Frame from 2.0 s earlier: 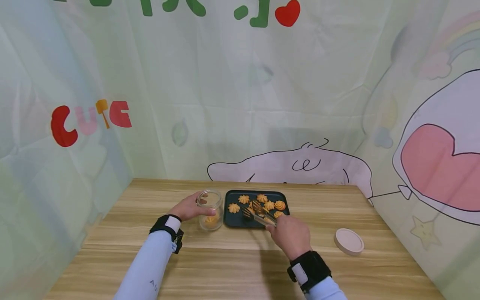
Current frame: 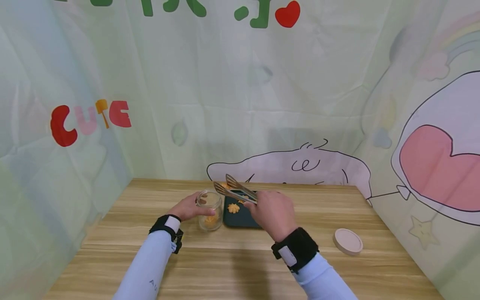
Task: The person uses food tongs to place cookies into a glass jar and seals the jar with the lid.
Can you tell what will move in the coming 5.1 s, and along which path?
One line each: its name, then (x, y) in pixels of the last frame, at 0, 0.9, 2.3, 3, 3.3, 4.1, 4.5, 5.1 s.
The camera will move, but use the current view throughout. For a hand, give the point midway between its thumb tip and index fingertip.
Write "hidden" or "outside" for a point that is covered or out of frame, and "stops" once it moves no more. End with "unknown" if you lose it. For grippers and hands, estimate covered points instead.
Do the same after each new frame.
metal food tongs: (239, 192) (225, 193) (261, 196) (275, 216) (273, 218) stops
orange swirl cookie: (225, 186) (211, 220) hidden hidden hidden hidden hidden hidden
right hand: (258, 209) (244, 208) (279, 212) (290, 229) (288, 232) stops

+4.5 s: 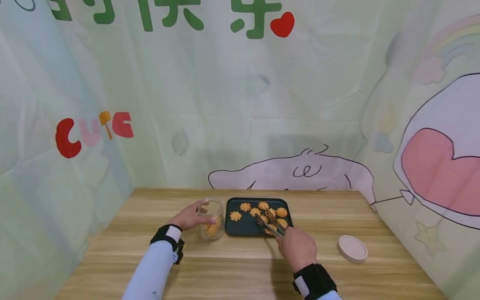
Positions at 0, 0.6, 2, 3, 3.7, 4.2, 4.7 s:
metal food tongs: (272, 226) (273, 225) (269, 212) (241, 200) (230, 203) (233, 201) (244, 200)
orange swirl cookie: (265, 219) (265, 218) (258, 204) (228, 193) (216, 197) (211, 227) hidden
right hand: (288, 242) (289, 241) (286, 229) (260, 217) (251, 221) (254, 219) (262, 217)

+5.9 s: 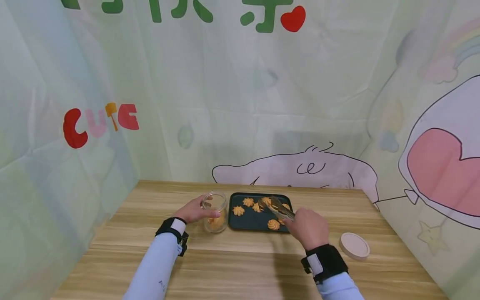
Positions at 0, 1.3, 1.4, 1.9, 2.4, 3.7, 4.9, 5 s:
metal food tongs: (280, 212) (280, 222) (280, 222) (277, 220) (276, 218) (264, 202) (241, 193) (238, 194)
orange swirl cookie: (274, 224) (271, 218) (271, 219) (269, 216) (266, 213) (250, 192) (225, 186) (223, 187)
right hand: (295, 226) (296, 236) (296, 236) (295, 235) (294, 234) (282, 218) (259, 209) (257, 210)

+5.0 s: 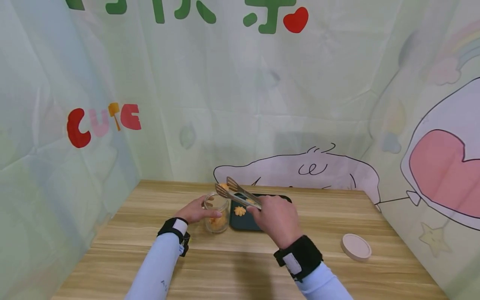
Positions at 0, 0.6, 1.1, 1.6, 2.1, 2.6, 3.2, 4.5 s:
metal food tongs: (240, 194) (242, 194) (256, 195) (281, 205) (296, 221) (296, 225) (294, 224) (283, 218)
orange swirl cookie: (224, 187) (217, 220) hidden hidden hidden hidden hidden hidden
orange swirl cookie: (287, 219) (287, 219) (287, 219) (287, 219) (287, 219) (287, 219) (285, 216) (272, 208)
right hand: (259, 211) (261, 210) (274, 212) (297, 223) (312, 238) (312, 244) (309, 242) (298, 232)

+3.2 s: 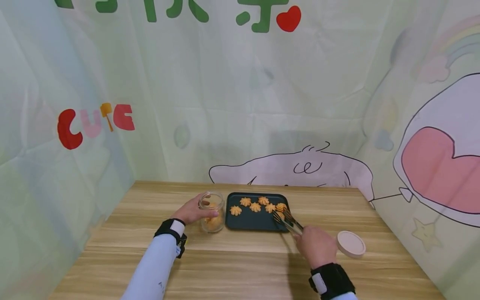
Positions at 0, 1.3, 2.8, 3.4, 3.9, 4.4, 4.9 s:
metal food tongs: (289, 223) (278, 217) (241, 196) (227, 199) (231, 197) (240, 195) (253, 192)
orange swirl cookie: (281, 215) (267, 207) (227, 188) (212, 193) (212, 217) hidden hidden
right hand: (304, 240) (293, 230) (260, 207) (246, 212) (250, 210) (257, 206) (269, 204)

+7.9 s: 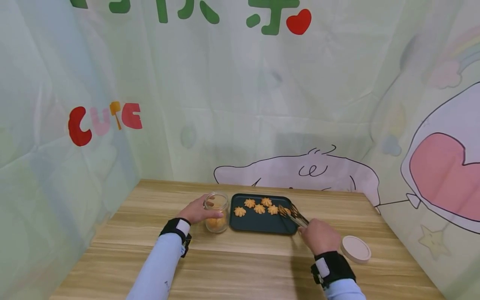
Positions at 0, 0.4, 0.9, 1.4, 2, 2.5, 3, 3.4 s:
metal food tongs: (296, 217) (296, 216) (293, 211) (286, 205) (272, 198) (253, 194) (239, 200) (240, 200)
orange swirl cookie: (287, 211) (286, 210) (283, 205) (275, 198) (259, 189) (239, 185) (223, 192) (218, 215)
right hand: (310, 234) (310, 233) (308, 229) (301, 223) (287, 215) (271, 209) (257, 212) (258, 213)

